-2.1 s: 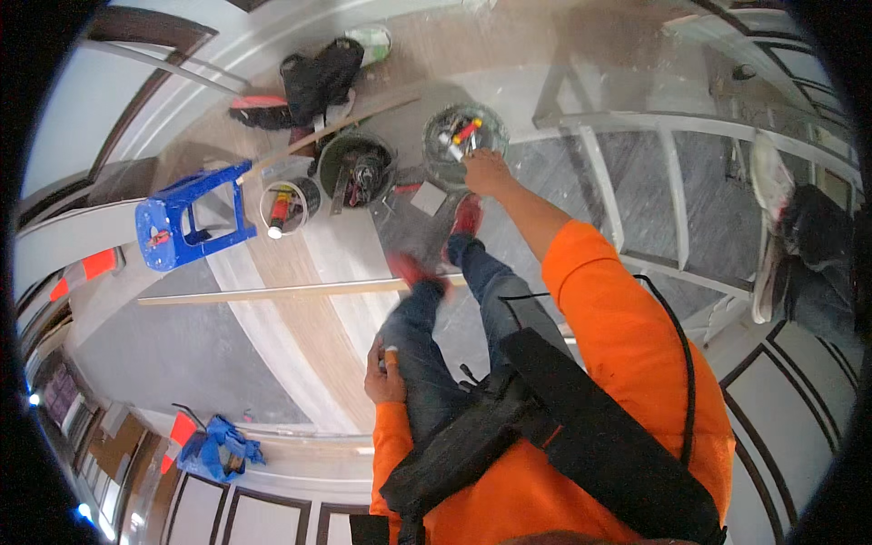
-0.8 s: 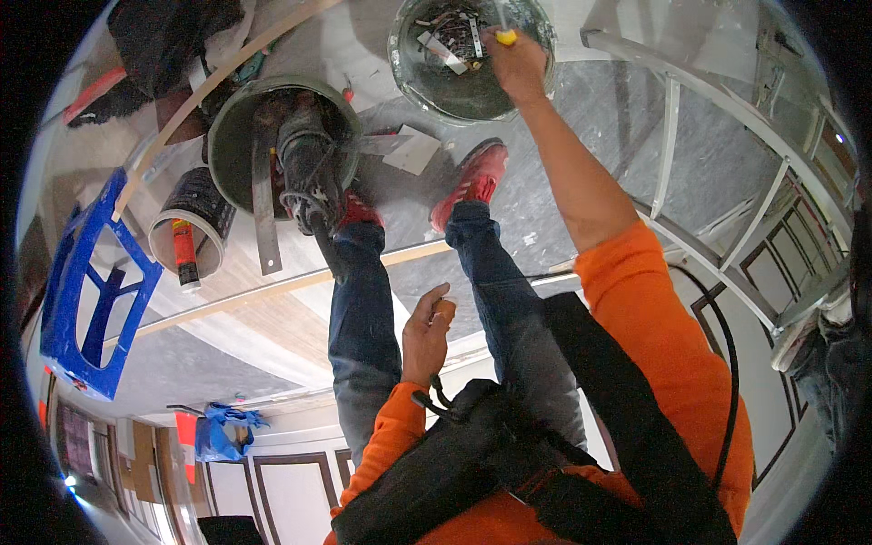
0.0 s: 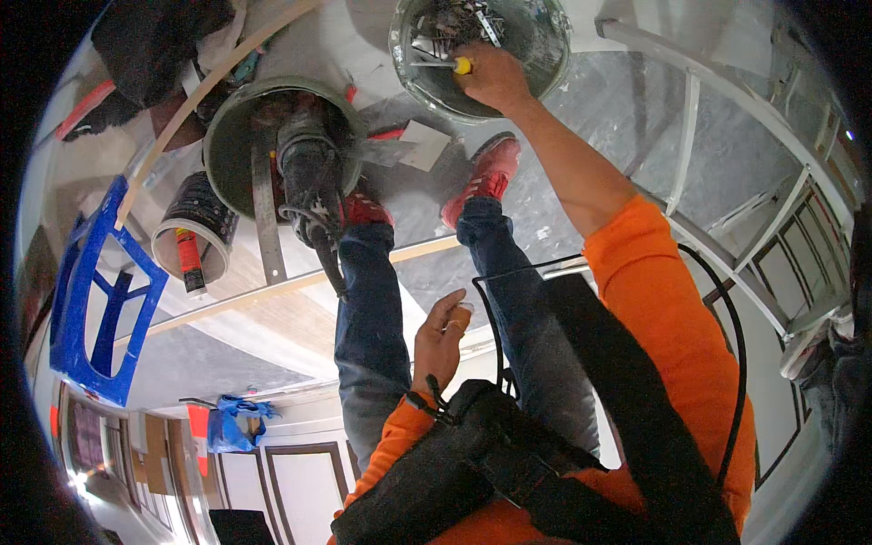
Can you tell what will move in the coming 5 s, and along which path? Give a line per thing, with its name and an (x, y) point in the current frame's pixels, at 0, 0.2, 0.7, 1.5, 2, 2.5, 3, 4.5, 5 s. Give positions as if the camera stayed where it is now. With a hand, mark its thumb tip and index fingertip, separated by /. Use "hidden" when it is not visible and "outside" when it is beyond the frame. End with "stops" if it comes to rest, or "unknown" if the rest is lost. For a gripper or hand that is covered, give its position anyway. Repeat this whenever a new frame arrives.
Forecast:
red and yellow screwdriver: (463, 65) (463, 44) (452, 40) (440, 27) (410, 31) (453, 8) (472, 37) (790, 139) hidden
green bucket of screws and small hardware: (480, 46) (480, 46) (480, 46) (480, 46) (448, 49) (472, 34) outside stops
right hand: (460, 69)/(459, 53) (464, 47)/(455, 31) (459, 34)/(448, 22) (420, 37)/(429, 32) (393, 38)/(401, 34) (434, 14)/(441, 12) (448, 27)/(449, 11) unknown

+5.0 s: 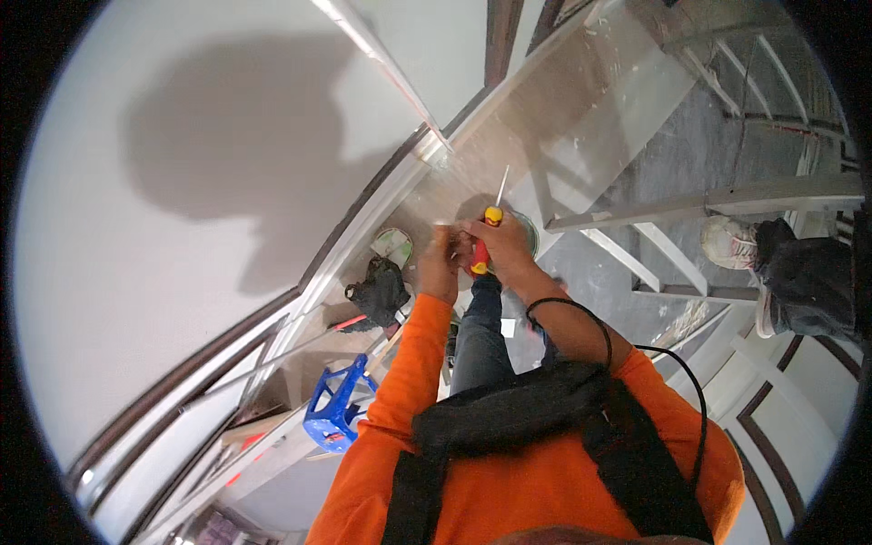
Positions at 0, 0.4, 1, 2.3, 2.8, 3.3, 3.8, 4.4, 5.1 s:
red and yellow screwdriver: (490, 222) (470, 205) (428, 133) (465, 214) (477, 202) (476, 193) (469, 192) (441, 168) (440, 160)
left hand: (446, 226)/(463, 229) (437, 215)/(442, 212) (313, 180)/(308, 172) (394, 155)/(398, 161) (427, 158)/(432, 164) (428, 152)/(434, 159) (425, 155)/(429, 164) (407, 137)/(414, 136) (403, 135)/(414, 130)
right hand: (467, 221)/(476, 221) (447, 206)/(456, 202) (424, 130)/(414, 103) (453, 219)/(459, 206) (472, 207)/(472, 188) (470, 200)/(470, 182) (464, 197)/(473, 184) (438, 175)/(442, 174) (438, 166)/(442, 160)

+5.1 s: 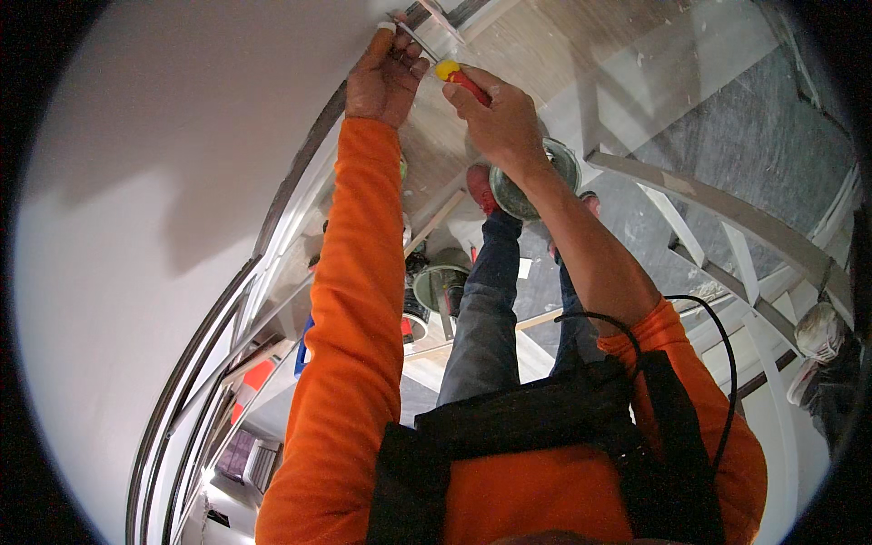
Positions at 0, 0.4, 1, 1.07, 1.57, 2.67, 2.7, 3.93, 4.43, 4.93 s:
left hand: (380, 30)/(402, 19) (379, 32)/(398, 23) (382, 28)/(397, 24) (380, 29)/(395, 25) (377, 27)/(395, 21) (421, 46)/(440, 45) (423, 45)/(442, 45) (407, 39)/(428, 38) (408, 44)/(424, 46) (409, 37)/(430, 39)
right hand: (448, 87)/(456, 72) (446, 92)/(454, 74) (447, 94)/(453, 79) (447, 93)/(454, 77) (445, 89)/(450, 75) (460, 100)/(482, 67) (462, 97)/(483, 67) (462, 93)/(471, 87) (475, 84)/(460, 92) (462, 98)/(479, 76)

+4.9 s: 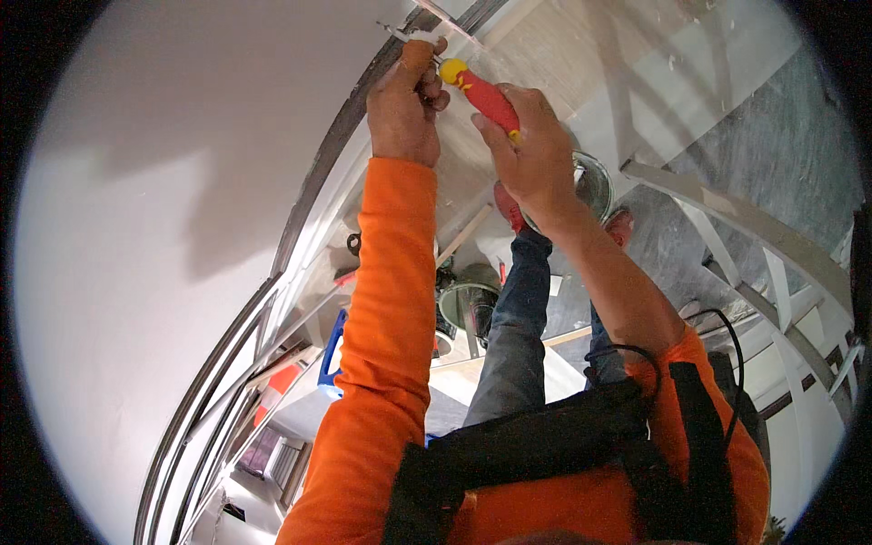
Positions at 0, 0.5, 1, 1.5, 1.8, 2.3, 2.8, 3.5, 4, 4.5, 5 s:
red and yellow screwdriver: (466, 82) (468, 77) (468, 76) (464, 82) (460, 75) (461, 74) (455, 75) (451, 80) (455, 72) (454, 71) (447, 74)
left hand: (414, 46)/(439, 47) (423, 43)/(446, 47) (421, 38)/(438, 44) (417, 29)/(441, 38) (417, 29)/(440, 36) (414, 36)/(439, 37) (406, 32)/(429, 34) (412, 39)/(433, 42) (406, 31)/(426, 31) (407, 36)/(433, 34) (399, 38)/(423, 34)
right hand: (478, 115)/(498, 89) (485, 107)/(506, 87) (494, 96)/(492, 89) (481, 117)/(492, 104) (473, 110)/(497, 79) (484, 108)/(475, 97) (480, 89)/(479, 80) (491, 99)/(470, 89) (464, 93)/(482, 67) (461, 94)/(475, 75) (460, 105)/(461, 68)

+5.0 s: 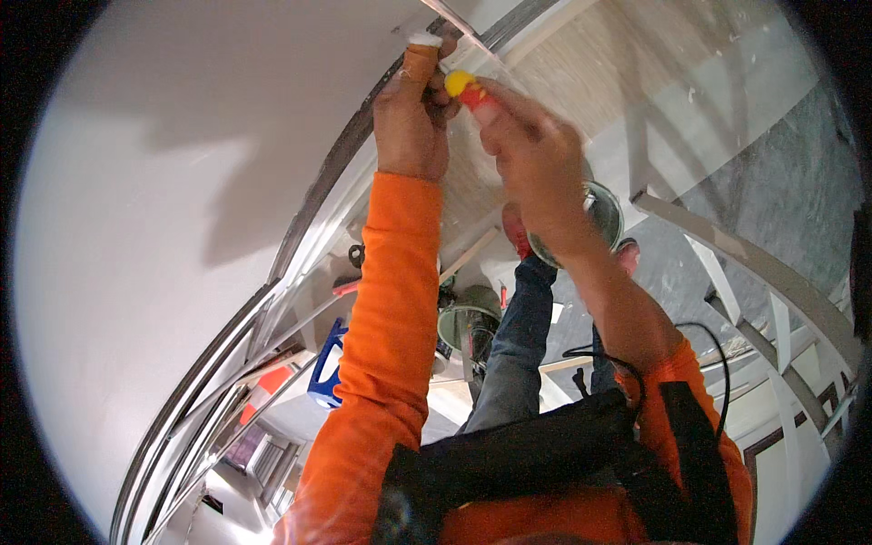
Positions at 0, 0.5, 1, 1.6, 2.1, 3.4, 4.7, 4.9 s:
red and yellow screwdriver: (467, 93) (456, 97) (450, 106) (463, 98) (444, 99) (465, 92) (465, 97) (454, 102)
left hand: (420, 51)/(446, 48) (409, 59)/(439, 57) (402, 62)/(423, 58) (402, 53)/(419, 53) (396, 58)/(416, 60) (389, 99)/(414, 92) (396, 74)/(417, 66) (398, 65)/(422, 56)
right hand: (478, 127)/(483, 88) (460, 136)/(463, 80) (460, 129)/(462, 93) (475, 118)/(481, 78) (455, 124)/(462, 91) (467, 108)/(486, 69) (460, 121)/(469, 83) (453, 126)/(463, 83)

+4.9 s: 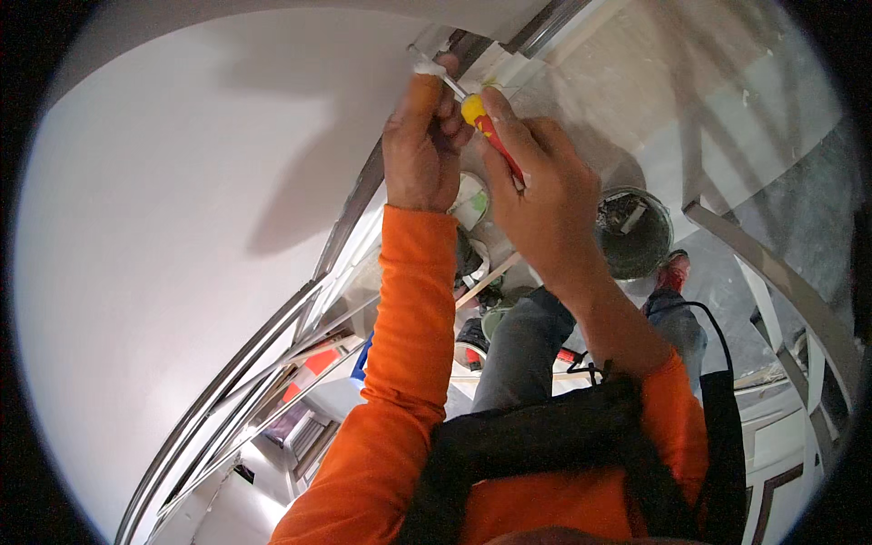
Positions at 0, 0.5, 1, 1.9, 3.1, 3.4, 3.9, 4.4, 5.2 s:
red and yellow screwdriver: (481, 119) (482, 118) (496, 113) (590, 256) (581, 468) (534, 489) (539, 490) (508, 507) (406, 492)
left hand: (421, 78)/(449, 65) (406, 66)/(434, 56) (416, 86)/(449, 76) (533, 298)/(550, 297) (549, 465)/(566, 450) (469, 450)/(484, 439) (442, 464)/(458, 457) (443, 504)/(452, 496) (365, 466)/(370, 460)
right hand: (481, 145)/(491, 97) (492, 155)/(510, 93) (521, 127)/(507, 115) (587, 266)/(577, 261) (579, 476)/(588, 465) (542, 509)/(554, 482) (536, 502)/(546, 480) (513, 520)/(515, 500) (412, 502)/(410, 486)

